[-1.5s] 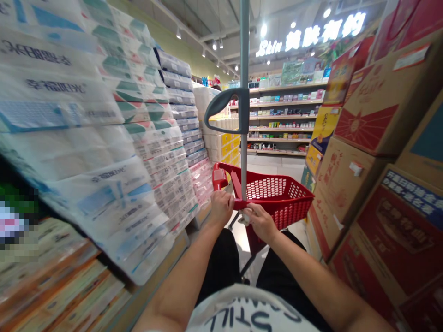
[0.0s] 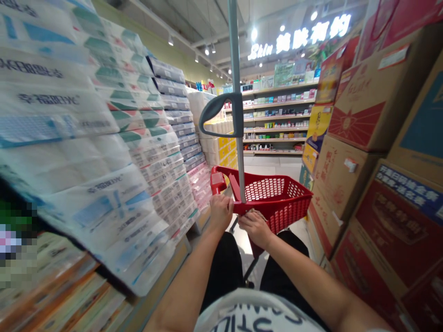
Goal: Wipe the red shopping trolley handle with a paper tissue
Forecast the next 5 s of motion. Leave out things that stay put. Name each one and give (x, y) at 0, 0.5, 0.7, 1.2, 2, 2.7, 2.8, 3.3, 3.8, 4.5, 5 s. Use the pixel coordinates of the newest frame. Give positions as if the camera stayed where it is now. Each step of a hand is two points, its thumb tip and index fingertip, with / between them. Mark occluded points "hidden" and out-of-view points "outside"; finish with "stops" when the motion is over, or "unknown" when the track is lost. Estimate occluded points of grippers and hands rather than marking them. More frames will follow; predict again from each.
red shopping trolley: (263, 201) (263, 198) (263, 198) (261, 196) (254, 181) (246, 194) (241, 198) (233, 202) (234, 199) stops
crumpled paper tissue: (251, 213) (244, 211) (240, 207) (233, 196) (222, 195) (213, 206) (205, 206) (200, 207) (222, 215) (226, 223) (222, 226)
left hand: (232, 198)/(232, 205) (230, 198)/(231, 204) (228, 197)/(230, 203) (222, 195)/(223, 202) (207, 190)/(211, 194) (196, 198)/(199, 207) (194, 200)/(196, 209) (188, 204)/(189, 212) (196, 205)/(199, 208) (200, 203)/(203, 208) (201, 203)/(204, 206)
right hand: (240, 223)/(236, 222) (241, 218)/(237, 216) (242, 208)/(235, 206) (240, 197)/(230, 195) (228, 197)/(220, 193) (218, 207)/(209, 205) (212, 206)/(202, 206) (208, 210)/(196, 210) (209, 231)/(204, 231) (215, 238)/(210, 238) (217, 233)/(211, 235)

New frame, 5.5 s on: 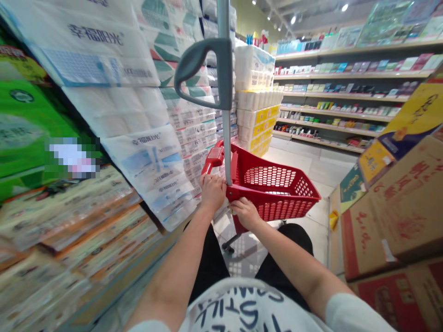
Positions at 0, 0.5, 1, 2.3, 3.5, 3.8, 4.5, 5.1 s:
crumpled paper tissue: (235, 206) (232, 201) (231, 196) (235, 192) (234, 197) (232, 194) (226, 205) (228, 205)
right hand: (232, 206)/(227, 206) (233, 204)/(227, 203) (238, 199)/(228, 194) (241, 196)/(232, 186) (239, 202)/(233, 189) (238, 199)/(231, 190) (227, 210)/(222, 207) (228, 211)/(222, 206)

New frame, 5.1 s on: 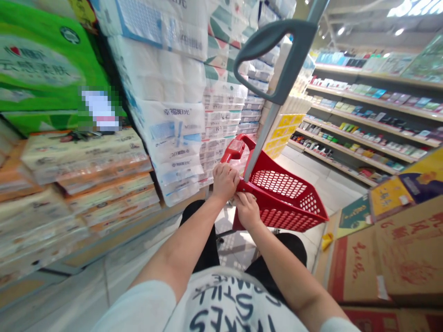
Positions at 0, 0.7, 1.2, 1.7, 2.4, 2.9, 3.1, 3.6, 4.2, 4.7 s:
crumpled paper tissue: (237, 197) (240, 201) (237, 208) (238, 205) (239, 202) (238, 202) (236, 205) (237, 203) (236, 207) (239, 201)

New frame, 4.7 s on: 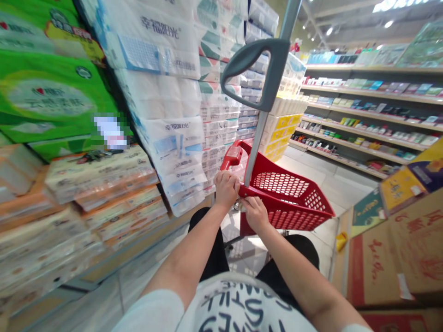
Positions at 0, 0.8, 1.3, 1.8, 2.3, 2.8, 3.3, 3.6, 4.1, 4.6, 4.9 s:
crumpled paper tissue: (243, 205) (243, 213) (242, 205) (246, 197) (251, 193) (249, 192) (250, 188) (248, 194) (252, 187) stops
right hand: (246, 205)/(240, 201) (245, 210)/(240, 207) (246, 208)/(241, 205) (253, 199)/(244, 192) (257, 198)/(249, 187) (251, 198)/(251, 184) (251, 190)/(249, 185) (252, 197)/(248, 186) (252, 188)/(250, 187) (254, 188)/(251, 185) (253, 187)/(251, 183)

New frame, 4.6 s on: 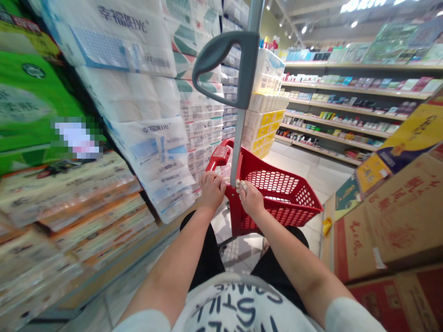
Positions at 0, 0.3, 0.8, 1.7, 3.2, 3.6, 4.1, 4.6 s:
red shopping trolley: (263, 191) (265, 191) (268, 187) (266, 206) (257, 199) (251, 196) (246, 189) (247, 186)
crumpled paper tissue: (241, 186) (240, 184) (249, 181) (229, 183) (234, 173) (246, 152) (240, 153) (243, 153)
left hand: (223, 180)/(224, 182) (224, 176)/(224, 176) (225, 166)/(226, 167) (211, 160)/(215, 156) (232, 164)/(227, 153) (230, 169)/(227, 155) (224, 164)/(225, 154) (235, 162)/(239, 153)
right hand: (242, 186)/(239, 183) (241, 185)/(239, 181) (250, 183)/(250, 179) (229, 184)/(232, 185) (231, 174)/(229, 171) (247, 157)/(245, 150) (243, 157)/(240, 153) (247, 156)/(244, 153)

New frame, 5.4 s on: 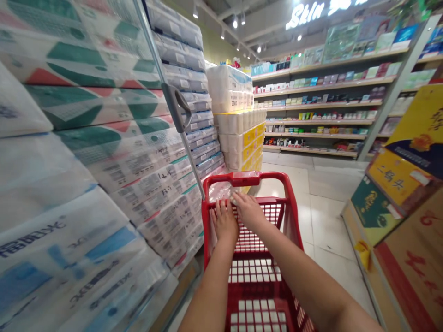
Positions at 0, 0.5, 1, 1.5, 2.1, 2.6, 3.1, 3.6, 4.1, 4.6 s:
red shopping trolley: (252, 254) (253, 247) (254, 243) (254, 248) stops
crumpled paper tissue: (233, 196) (243, 193) (255, 189) (249, 196) (255, 189) (245, 195) (247, 194) (258, 190) (244, 197) (272, 192)
left hand: (231, 213)/(230, 199) (235, 211)/(233, 195) (236, 210)/(233, 194) (237, 210)/(234, 196) (238, 211)/(234, 196) (237, 211)/(233, 196) (237, 212)/(234, 196) (238, 212)/(236, 196) stops
right hand: (240, 203)/(234, 193) (249, 201)/(245, 189) (255, 197)/(250, 187) (252, 201)/(248, 191) (255, 199)/(250, 189) (251, 203)/(244, 196) (251, 202)/(244, 193) (257, 199)/(251, 189) (253, 200)/(245, 192) (267, 196)/(264, 190)

